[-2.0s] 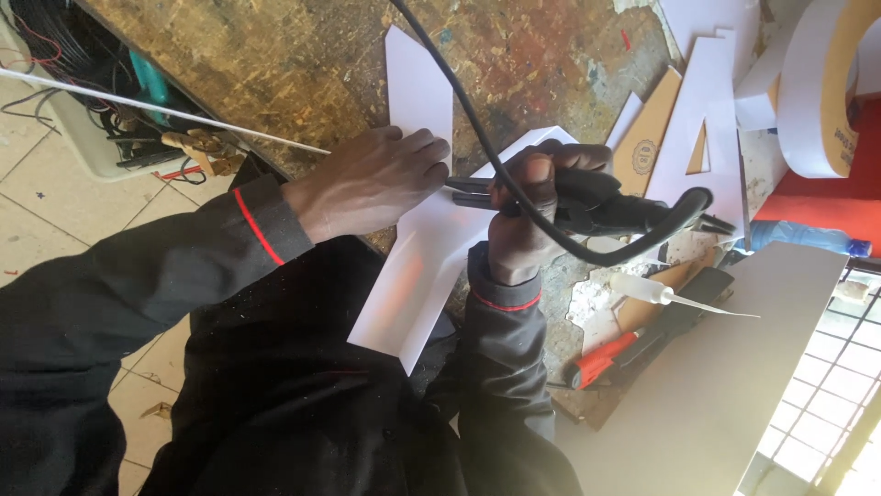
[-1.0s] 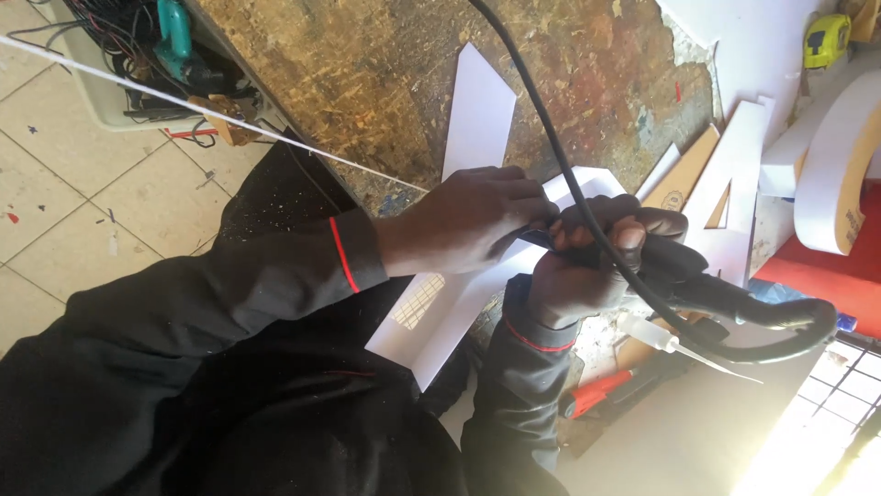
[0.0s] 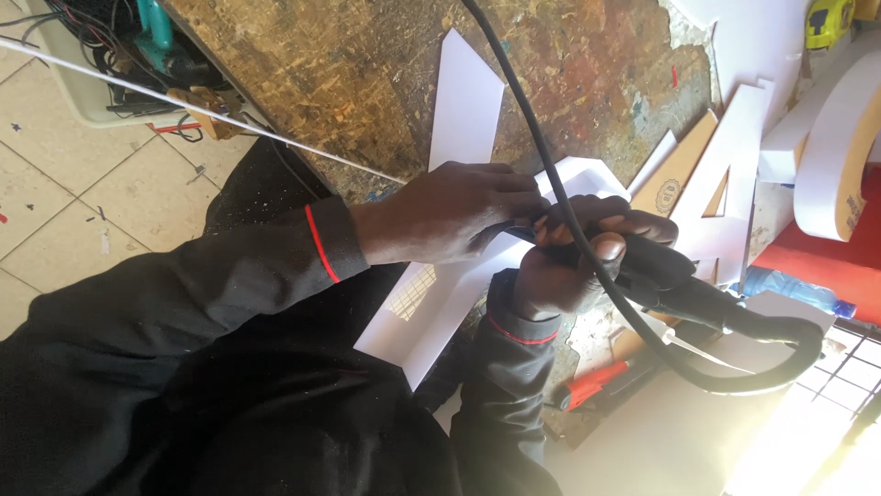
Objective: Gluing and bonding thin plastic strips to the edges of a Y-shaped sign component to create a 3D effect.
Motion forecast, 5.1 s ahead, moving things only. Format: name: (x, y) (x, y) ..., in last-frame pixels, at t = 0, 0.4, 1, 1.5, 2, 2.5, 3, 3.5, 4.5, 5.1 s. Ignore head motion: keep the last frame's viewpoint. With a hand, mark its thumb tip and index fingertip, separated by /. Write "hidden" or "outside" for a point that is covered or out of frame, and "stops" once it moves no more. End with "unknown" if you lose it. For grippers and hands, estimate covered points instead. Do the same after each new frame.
white Y-shaped sign letter with edge strip: (465, 255) (462, 262) (469, 268) (488, 272) (476, 253) (472, 246) (474, 243) (472, 238) (478, 241) (480, 245)
black hair straightener: (644, 265) (644, 262) (639, 257) (628, 243) (619, 253) (625, 258) (631, 263) (632, 263) (624, 258) (625, 269)
left hand: (519, 222)/(537, 225) (510, 232)/(529, 224) (545, 242)/(541, 226) (544, 260)/(541, 217) (454, 209)/(454, 215) (438, 206)/(445, 208) (448, 198)/(463, 198) (446, 192)/(463, 191) (461, 180)/(485, 187) (444, 202)/(500, 159)
right hand: (626, 240)/(612, 222) (648, 230)/(598, 208) (543, 250)/(575, 200) (549, 266)/(548, 258) (563, 286)/(559, 278) (583, 295)/(571, 293) (566, 295)/(575, 282) (568, 293)/(575, 275) (552, 272)/(558, 242) (566, 282)/(551, 277)

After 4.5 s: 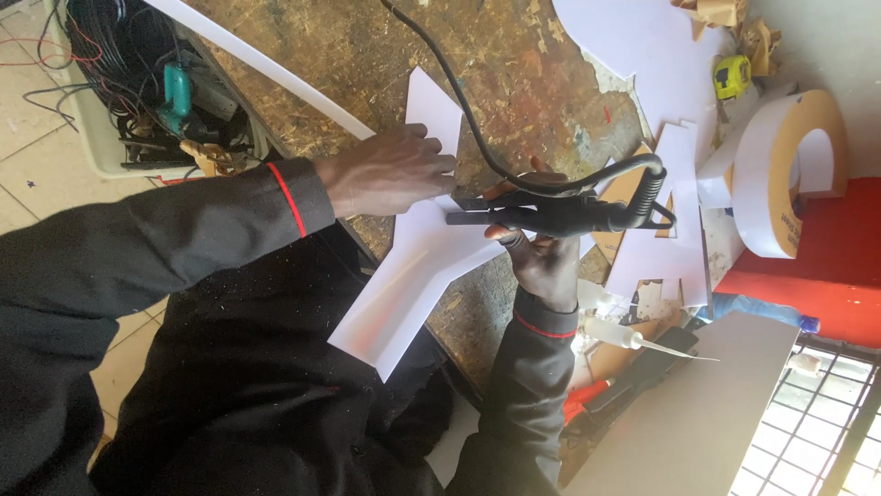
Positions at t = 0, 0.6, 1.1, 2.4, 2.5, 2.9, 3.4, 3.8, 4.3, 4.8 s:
white Y-shaped sign letter with edge strip: (435, 237) (436, 239) (436, 245) (438, 242) (440, 239) (426, 253) (429, 243) (429, 230) stops
black hair straightener: (544, 212) (542, 215) (540, 226) (530, 280) (535, 273) (519, 286) (500, 314) (502, 323) (502, 314) (493, 316)
left hand: (417, 181)/(439, 188) (401, 197)/(450, 163) (385, 179)/(403, 180) (401, 182)/(424, 192) (407, 184)/(436, 191) (386, 192)/(412, 201) (389, 211)/(387, 209) (395, 203)/(384, 205) (395, 205)/(392, 206) (397, 202)/(421, 204)
right hand: (485, 228)/(489, 205) (494, 232)/(486, 236) (484, 239)/(486, 230) (469, 269)/(481, 244) (473, 265)/(484, 243) (469, 272)/(481, 234) (468, 264)/(485, 227) (471, 272)/(491, 222) (464, 259)/(493, 211) (463, 267)/(501, 217)

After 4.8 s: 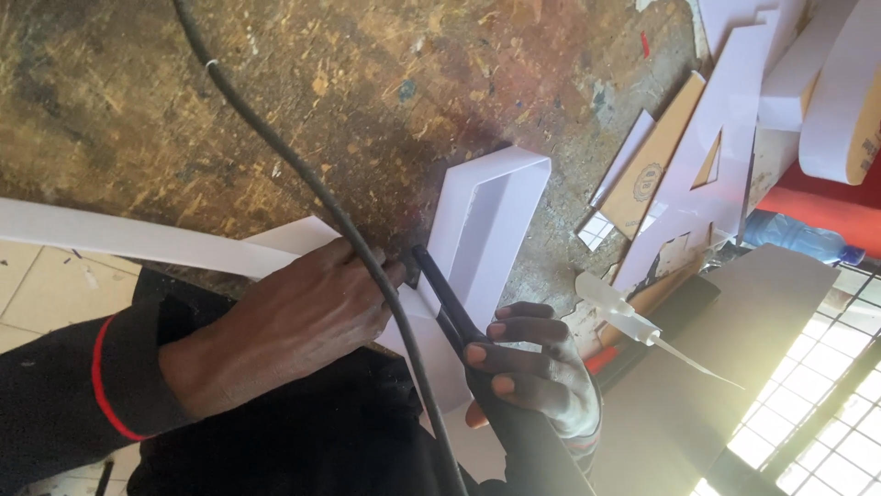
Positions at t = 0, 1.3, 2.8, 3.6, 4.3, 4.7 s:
white Y-shaped sign letter with edge strip: (420, 331) (429, 338) (444, 328) stops
black hair straightener: (502, 393) (546, 139) stops
left hand: (366, 297)/(397, 280) (365, 305)/(379, 294) (384, 298)/(384, 293) (389, 291)/(372, 309) (381, 292)/(373, 306) (384, 296)/(377, 302)
right hand: (462, 414)/(503, 381) (457, 325)/(518, 269) (478, 301)/(482, 272) stops

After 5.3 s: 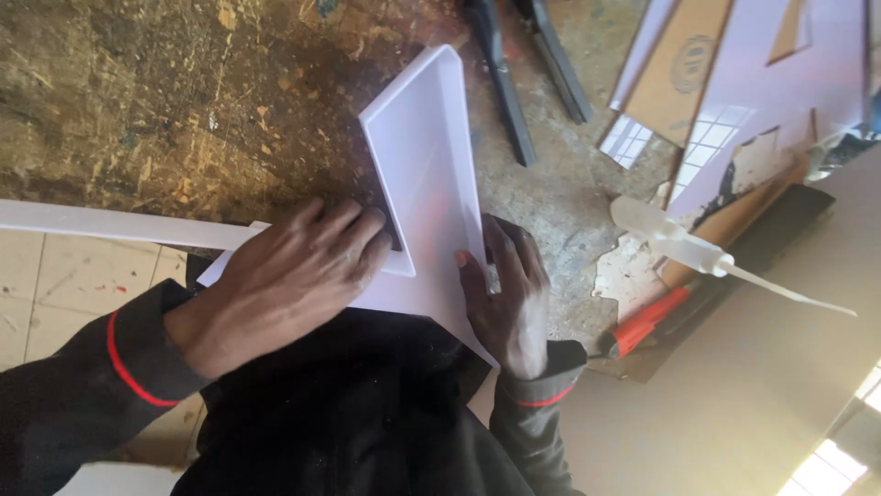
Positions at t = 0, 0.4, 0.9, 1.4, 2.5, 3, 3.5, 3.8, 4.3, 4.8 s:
white Y-shaped sign letter with edge strip: (429, 278) (420, 286) (410, 259) (419, 280) (417, 270) (405, 271) (403, 271) (405, 270) (402, 269) (399, 280)
small glue bottle with short nozzle: (641, 219) (641, 219) (641, 219) (641, 219) (653, 242) (457, 341) (434, 328) (443, 326) (451, 334) (452, 331)
left hand: (352, 263)/(375, 235) (333, 232)/(367, 233) (306, 233)/(361, 213) (317, 216)/(354, 218) (313, 230)/(364, 231) (312, 230)/(347, 236) (310, 235)/(344, 240) (309, 235)/(346, 238) (311, 237)/(344, 239) (320, 246)/(372, 234)
right hand: (464, 251)/(478, 219) (451, 272)/(488, 226) (474, 297)/(505, 256) (502, 330)/(504, 314) (638, 255)/(687, 227) (443, 342)/(467, 340) (447, 328)/(439, 327) (455, 328)/(452, 331) (454, 329)/(459, 336) (461, 330)/(461, 329)

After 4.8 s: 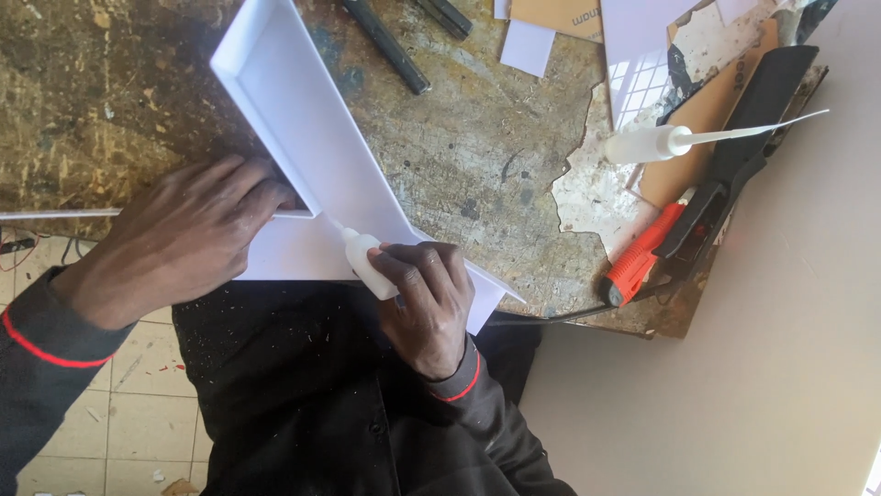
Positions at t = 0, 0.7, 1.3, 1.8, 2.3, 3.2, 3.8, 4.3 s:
white Y-shaped sign letter with edge strip: (333, 241) (321, 251) (321, 251) (341, 226) (341, 208) (359, 209) (342, 204) (337, 193)
small glue bottle with short nozzle: (369, 263) (358, 241) (377, 256) (473, 220) (470, 165) (470, 165) (476, 172) (483, 175)
left hand: (239, 213)/(287, 192) (247, 220)/(280, 200) (250, 216)/(284, 199) (229, 210)/(274, 195) (254, 205)/(273, 194) (232, 197)/(263, 201) (245, 198)/(280, 190) (243, 196)/(279, 180)
right hand: (381, 262)/(373, 256) (389, 249)/(362, 230) (370, 257)/(382, 245) (444, 234)/(477, 198) (472, 216)/(514, 146) (514, 210)/(541, 163) (456, 190)/(476, 162) (530, 253)/(536, 204)

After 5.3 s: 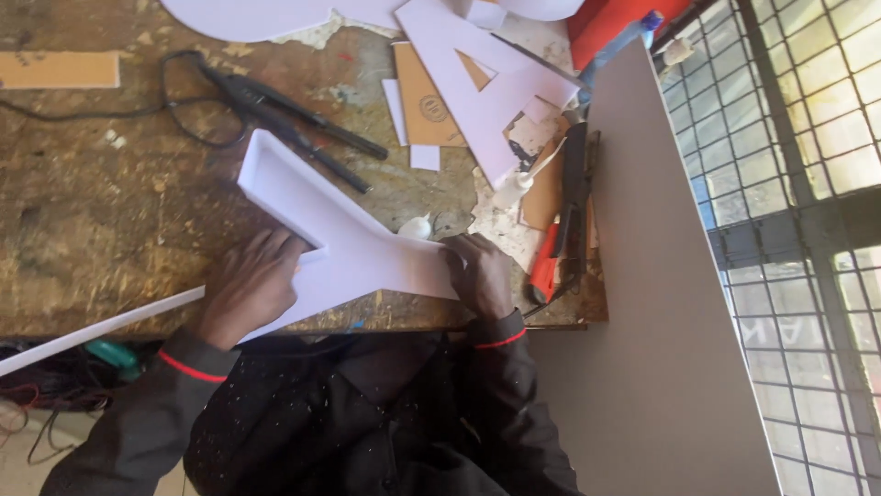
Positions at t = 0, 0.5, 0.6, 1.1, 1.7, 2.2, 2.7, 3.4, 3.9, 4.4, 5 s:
flat white letter A cutout: (482, 83) (482, 83) (482, 83) (482, 83) (472, 98) (475, 84) (468, 95) (479, 91) stops
flat metal file: (537, 59) (537, 59) (537, 59) (537, 59) (531, 65) (544, 65) (517, 62) (486, 53) outside hidden hidden
left hand: (289, 268)/(297, 261) (294, 265)/(298, 257) (295, 267)/(294, 259) (411, 177)/(413, 157) (469, 137)/(460, 67) (473, 129)/(460, 65) (464, 140)/(452, 77) (431, 89)/(425, 109) outside/(162, 5) (277, 251)/(266, 232) (219, 289)/(239, 287)
right hand: (446, 253)/(440, 246) (444, 253)/(440, 245) (442, 255)/(440, 240) (567, 206)/(577, 184) (527, 75)/(518, 58) (523, 70)/(524, 62) (530, 68)/(536, 62) (544, 27)/(540, 5) (529, 90)/(522, 63) (384, 260)/(370, 239) (339, 264)/(332, 233)

